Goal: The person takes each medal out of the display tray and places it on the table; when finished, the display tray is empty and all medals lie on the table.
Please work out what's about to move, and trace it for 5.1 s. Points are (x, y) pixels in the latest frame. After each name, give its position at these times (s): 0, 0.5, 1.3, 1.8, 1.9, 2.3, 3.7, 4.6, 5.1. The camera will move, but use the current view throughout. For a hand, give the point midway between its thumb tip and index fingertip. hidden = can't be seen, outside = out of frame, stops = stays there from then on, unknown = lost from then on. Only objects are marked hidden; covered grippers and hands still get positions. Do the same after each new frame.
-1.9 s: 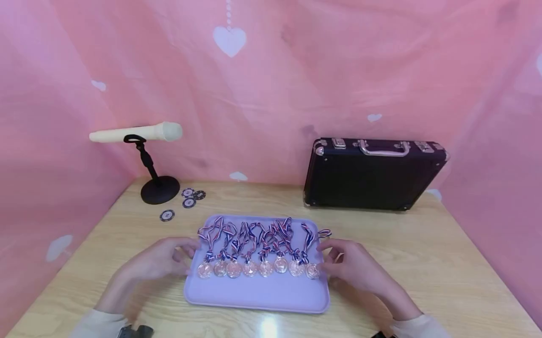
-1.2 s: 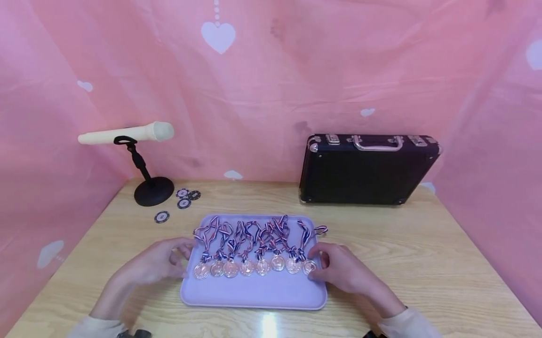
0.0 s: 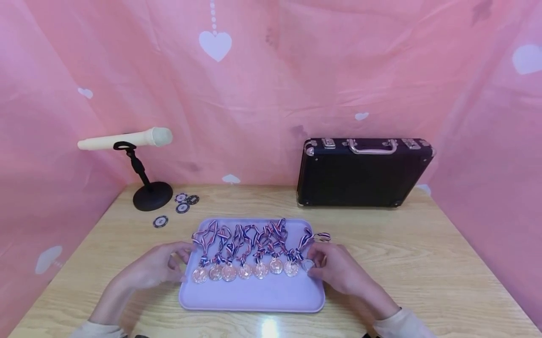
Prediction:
bronze medal with striped ribbon: (308, 266) (328, 227) (333, 252) (332, 254) (332, 254) (329, 257) hidden hidden hidden
bronze medal with striped ribbon: (291, 269) (291, 269) (291, 269) (291, 269) (291, 269) (291, 269) (291, 268) (297, 267) (300, 254)
right hand: (317, 269) (333, 227) (338, 254) (341, 258) (340, 258) (338, 261) (300, 271) (305, 270) (306, 253)

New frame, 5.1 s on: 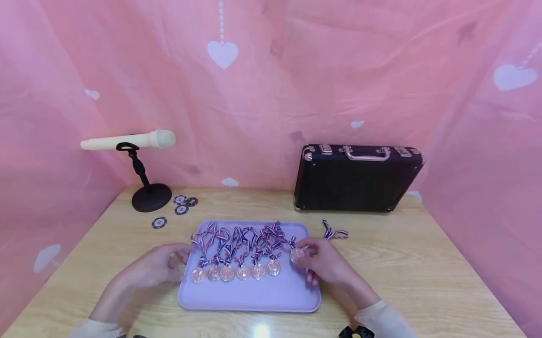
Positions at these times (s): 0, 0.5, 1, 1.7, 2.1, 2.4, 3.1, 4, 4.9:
bronze medal with striped ribbon: (297, 255) (302, 241) (331, 228) (350, 247) (344, 257) (339, 261) stops
right hand: (302, 255) (310, 240) (339, 227) (360, 245) (352, 257) (350, 261) (348, 256) (285, 269) (291, 268)

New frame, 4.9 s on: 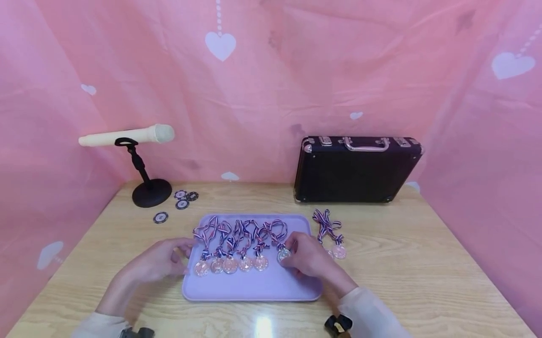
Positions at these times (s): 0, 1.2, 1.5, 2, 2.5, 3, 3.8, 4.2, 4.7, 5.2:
bronze medal with striped ribbon: (284, 255) (297, 239) (315, 228) (360, 228) (357, 245) (355, 250) stops
right hand: (293, 259) (304, 238) (323, 227) (367, 227) (365, 245) (363, 251) (342, 243) (289, 254) (269, 265) (274, 266)

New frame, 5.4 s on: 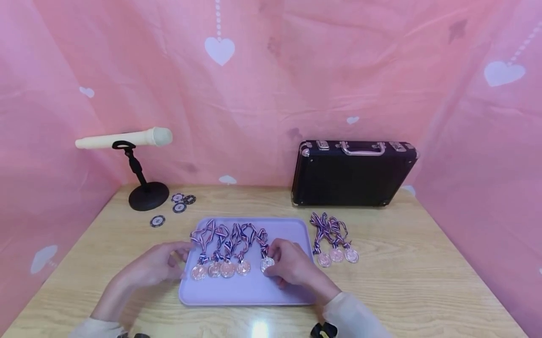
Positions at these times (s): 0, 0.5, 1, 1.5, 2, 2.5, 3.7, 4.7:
bronze medal with striped ribbon: (268, 265) (274, 261) (278, 256) (288, 246) (316, 238) (356, 236) (365, 253) (366, 255)
right hand: (276, 268) (279, 262) (282, 255) (294, 245) (322, 238) (364, 236) (374, 253) (374, 241)

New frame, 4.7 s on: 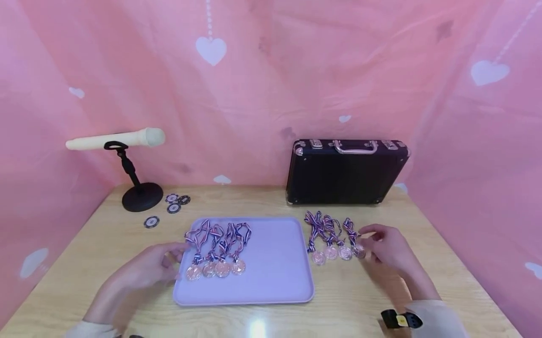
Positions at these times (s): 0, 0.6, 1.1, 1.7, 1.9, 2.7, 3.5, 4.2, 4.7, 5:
bronze medal with striped ribbon: (238, 267) (238, 267) (238, 267) (238, 267) (239, 266) (245, 262) (255, 254) (274, 241) (306, 231) (328, 228)
right hand: (367, 238) (307, 229) (257, 255) (247, 265) (246, 266) (252, 264) (259, 251) (280, 239) (312, 229) (334, 224)

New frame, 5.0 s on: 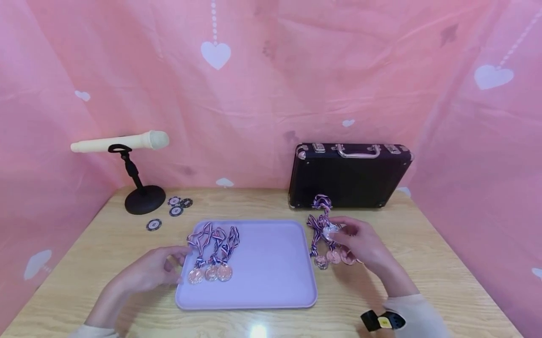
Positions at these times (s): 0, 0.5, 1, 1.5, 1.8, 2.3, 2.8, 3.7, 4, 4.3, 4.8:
bronze medal with striped ribbon: (331, 232) (366, 236) (378, 245) (378, 254) (377, 255) stops
right hand: (337, 228) (372, 232) (385, 243) (386, 250) (385, 253) (383, 254) (378, 242) (277, 237) (248, 257) (234, 272) (234, 275)

